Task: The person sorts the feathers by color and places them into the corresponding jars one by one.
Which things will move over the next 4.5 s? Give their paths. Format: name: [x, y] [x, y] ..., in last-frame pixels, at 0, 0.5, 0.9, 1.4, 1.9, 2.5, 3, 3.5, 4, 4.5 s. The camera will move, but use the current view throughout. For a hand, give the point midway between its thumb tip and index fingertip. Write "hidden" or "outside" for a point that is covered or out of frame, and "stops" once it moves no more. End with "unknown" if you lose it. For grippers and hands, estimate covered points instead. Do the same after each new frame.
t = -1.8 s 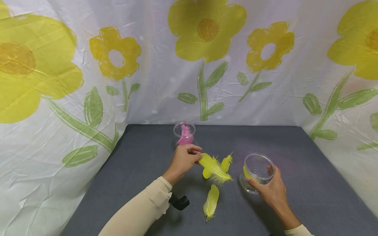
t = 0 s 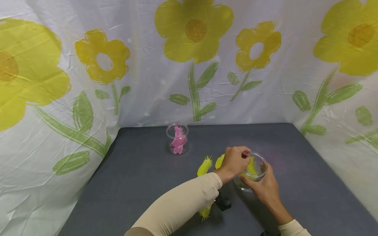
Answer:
yellow feather: [251, 167] [248, 176] hidden hidden hidden hidden hidden hidden hidden hidden
yellow feather: [205, 211] [205, 211] [205, 211] [205, 211] [205, 211] [205, 211] [203, 202] [204, 198] [214, 168] [225, 156]
left hand: [247, 154] [249, 157] [240, 151] [219, 153] [210, 164] [205, 179] [205, 186] [203, 180] [206, 154] [215, 142]

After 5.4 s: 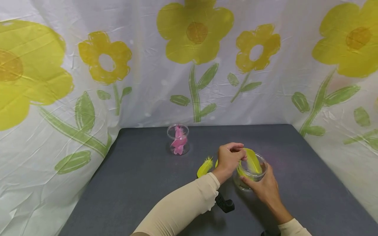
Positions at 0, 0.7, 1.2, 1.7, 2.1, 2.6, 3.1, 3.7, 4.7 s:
yellow feather: [252, 161] [247, 168] [247, 165] stops
yellow feather: [204, 168] [204, 168] [204, 168] [204, 168] [204, 168] [204, 168] [199, 170] [197, 161] [227, 151]
left hand: [242, 148] [245, 156] [233, 148] [206, 152] [196, 163] [193, 174] [195, 174] [184, 159] [209, 143]

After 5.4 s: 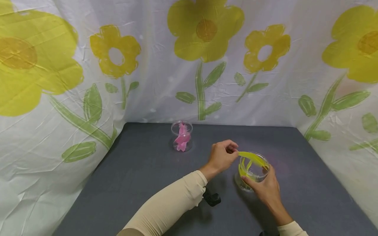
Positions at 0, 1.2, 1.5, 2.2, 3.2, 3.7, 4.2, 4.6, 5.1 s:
yellow feather: [253, 157] [258, 165] [253, 171] [248, 164] stops
yellow feather: [222, 161] [222, 161] [222, 161] [222, 161] [222, 162] [223, 162] [222, 160] [217, 152] [220, 146]
left hand: [234, 149] [247, 158] [249, 159] [230, 144] [215, 168] [215, 168] [212, 165] [205, 156] [203, 149]

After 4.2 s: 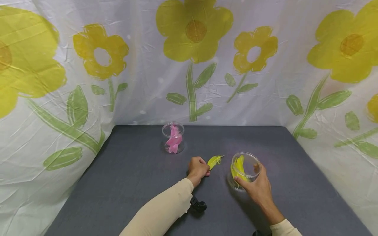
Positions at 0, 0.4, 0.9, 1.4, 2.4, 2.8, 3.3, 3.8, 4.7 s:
clear plastic jar for yellow feathers: [244, 172] [244, 172] [244, 172] [244, 172] [244, 172] [244, 172] [244, 173] [244, 173] [237, 160]
yellow feather: [214, 161] [210, 153] [212, 147] [226, 153] [240, 162] [241, 164] [245, 167] [240, 170] hidden
left hand: [204, 167] [198, 157] [195, 151] [208, 154] [224, 157] [228, 156] [234, 158] [234, 158] [201, 157]
right hand: [242, 169] [242, 169] [242, 169] [241, 169] [242, 170] [242, 169] [243, 169] [242, 169] [235, 157]

